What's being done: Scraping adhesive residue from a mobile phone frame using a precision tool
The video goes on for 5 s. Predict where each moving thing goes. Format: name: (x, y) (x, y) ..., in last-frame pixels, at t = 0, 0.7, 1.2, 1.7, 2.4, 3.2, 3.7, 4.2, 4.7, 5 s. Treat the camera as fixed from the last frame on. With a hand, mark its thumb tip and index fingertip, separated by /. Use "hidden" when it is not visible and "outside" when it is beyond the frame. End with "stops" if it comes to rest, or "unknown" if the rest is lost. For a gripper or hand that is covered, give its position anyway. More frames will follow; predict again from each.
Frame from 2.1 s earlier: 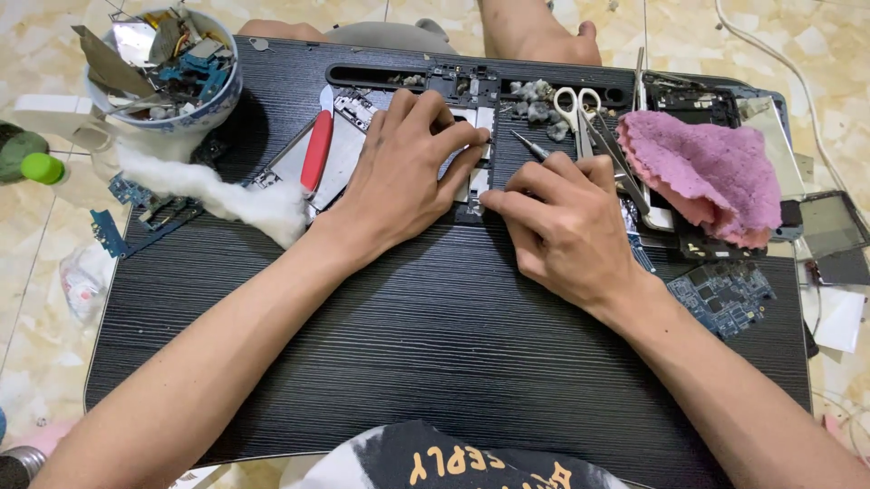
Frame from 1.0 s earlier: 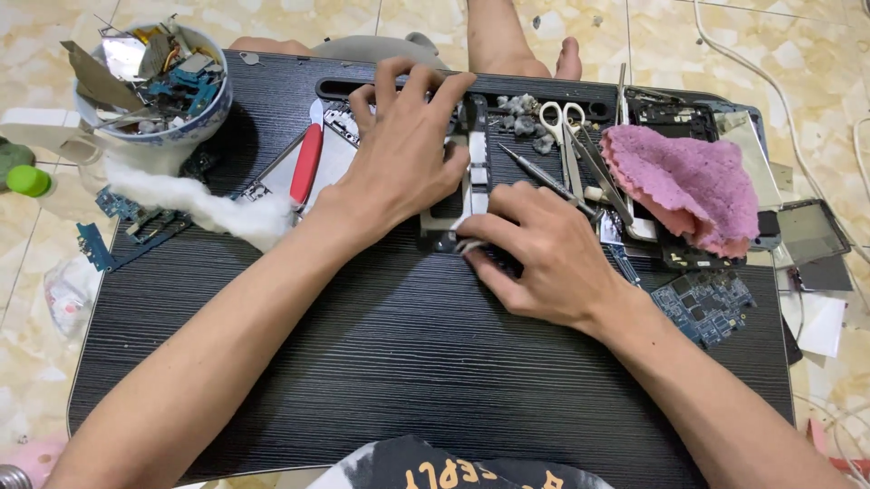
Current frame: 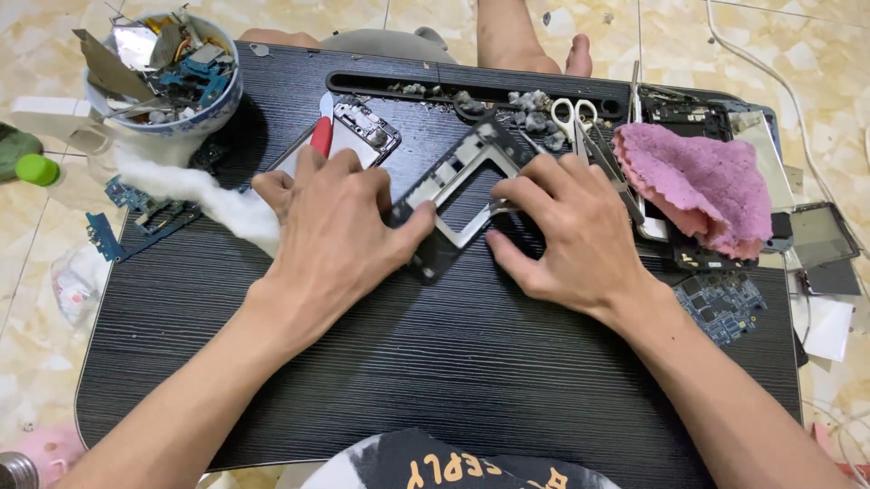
black and silver phone frame: (458, 200) (473, 217) stops
curved metal tweezers: (513, 209) (505, 165) (514, 138) (556, 152) (547, 143) (549, 134) (540, 140) stops
left hand: (432, 207)/(377, 221) (473, 190)/(442, 149) (465, 184)/(453, 164) (467, 185)/(459, 165) (468, 190)/(469, 166) (468, 183)/(464, 174) (464, 184)/(460, 182) (465, 183)/(458, 184) (465, 183)/(455, 182) (467, 183)/(464, 176)
right hand: (494, 230)/(500, 195) (529, 182)/(499, 140) (513, 155)/(499, 125) (526, 144)/(528, 129) (500, 146)/(518, 142) (493, 134)/(501, 132) (489, 143)/(491, 146) (491, 139)/(492, 140) stops

